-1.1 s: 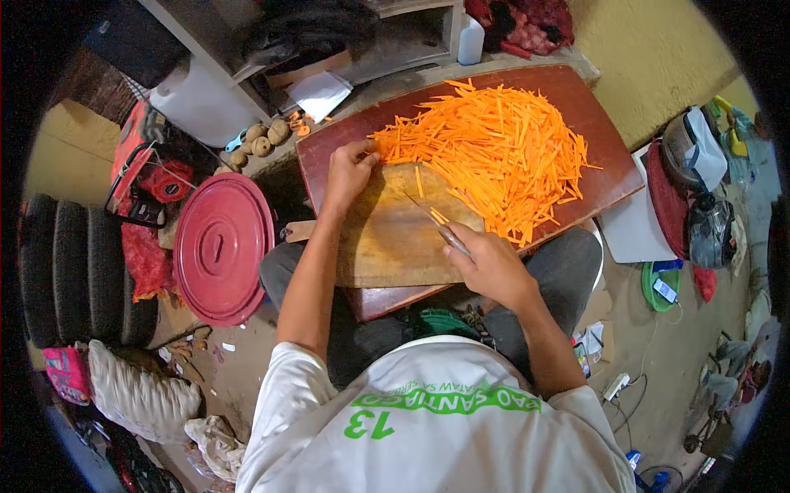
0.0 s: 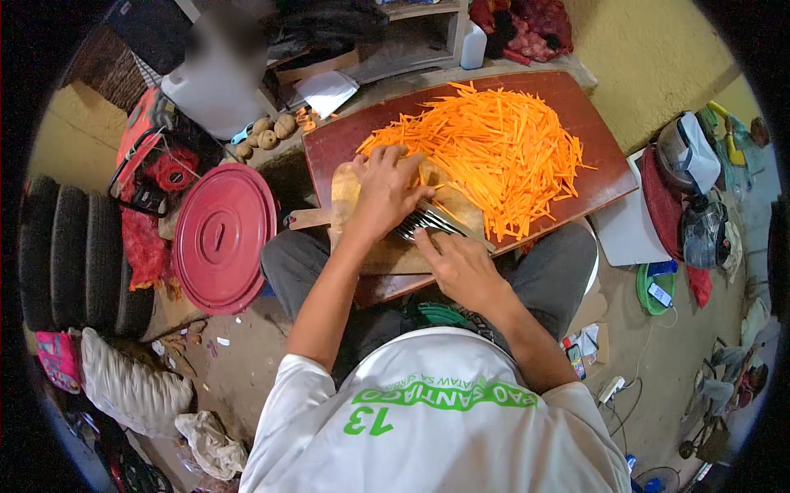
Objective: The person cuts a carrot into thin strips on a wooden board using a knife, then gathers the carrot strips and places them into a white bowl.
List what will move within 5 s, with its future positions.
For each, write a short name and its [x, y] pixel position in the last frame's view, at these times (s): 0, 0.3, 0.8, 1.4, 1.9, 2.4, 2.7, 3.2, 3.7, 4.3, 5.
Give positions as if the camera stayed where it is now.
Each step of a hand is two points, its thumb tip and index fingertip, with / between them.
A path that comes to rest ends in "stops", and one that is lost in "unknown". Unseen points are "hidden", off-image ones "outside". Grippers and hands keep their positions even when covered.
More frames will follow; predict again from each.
small carrot piece: [345, 180] [335, 190] [305, 205] hidden hidden [259, 304] hidden hidden hidden hidden hidden
green plastic stool: [442, 317] [442, 317] [442, 317] [442, 317] [442, 317] [442, 317] [427, 314] [413, 320] hidden hidden hidden
left hand: [427, 192]/[420, 162] [390, 187]/[392, 165] [305, 234]/[306, 207] [306, 246]/[298, 236] [303, 247]/[294, 240] [269, 304]/[266, 301] [341, 362]/[351, 363] [353, 349]/[363, 350] [358, 350]/[367, 351] [364, 346]/[372, 349] [362, 343]/[369, 345]
right hand: [437, 259]/[422, 232] [441, 271]/[428, 244] [508, 233]/[514, 208] [564, 240]/[578, 221] [557, 255]/[569, 233] [478, 302]/[480, 291] [441, 316]/[439, 304] [421, 311]/[407, 294] [411, 317]/[397, 305] [417, 332]/[413, 323] [411, 347]/[420, 329]

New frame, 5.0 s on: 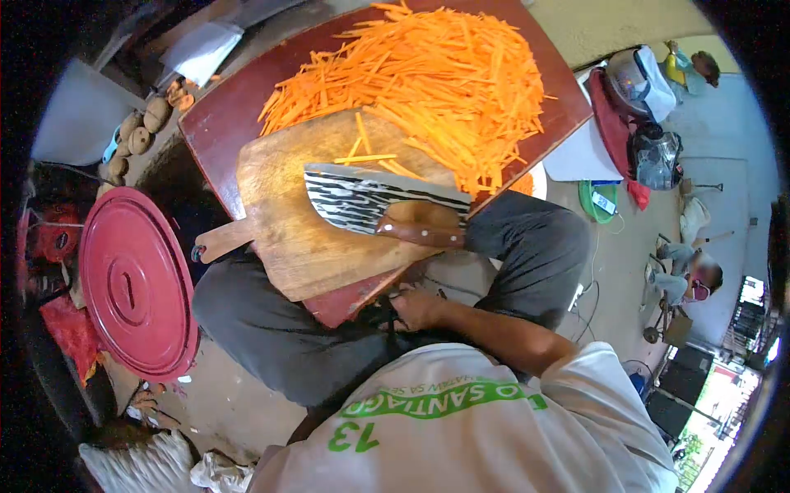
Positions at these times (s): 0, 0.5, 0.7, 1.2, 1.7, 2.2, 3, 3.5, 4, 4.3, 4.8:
striped knife with wooden handle: [385, 206] [385, 206] [385, 206] [385, 206] [385, 206] [385, 206] [373, 220] [435, 143] [357, 190] [369, 197] [382, 206]
small bunch of carrot strips: [369, 152] [369, 152] [369, 152] [369, 152] [369, 152] [369, 152] [369, 152] [411, 140] hidden hidden hidden
small carrot piece: hidden hidden hidden hidden [168, 238] hidden hidden hidden [271, 100] [304, 113] hidden
green plastic stool: hidden hidden [403, 325] [408, 336] [400, 327] [382, 321] [403, 316] stops
left hand: [337, 350]/[344, 348] [342, 367]/[347, 363] unknown
right hand: [386, 330]/[386, 303] [396, 328]/[379, 313] [414, 316]/[402, 300] [401, 314]/[394, 306] [386, 316]/[385, 307] [387, 313]/[380, 305] [398, 274]/[384, 244] [463, 176]/[457, 150] [384, 246]/[370, 211] [385, 252]/[368, 222] [497, 202]/[497, 183]

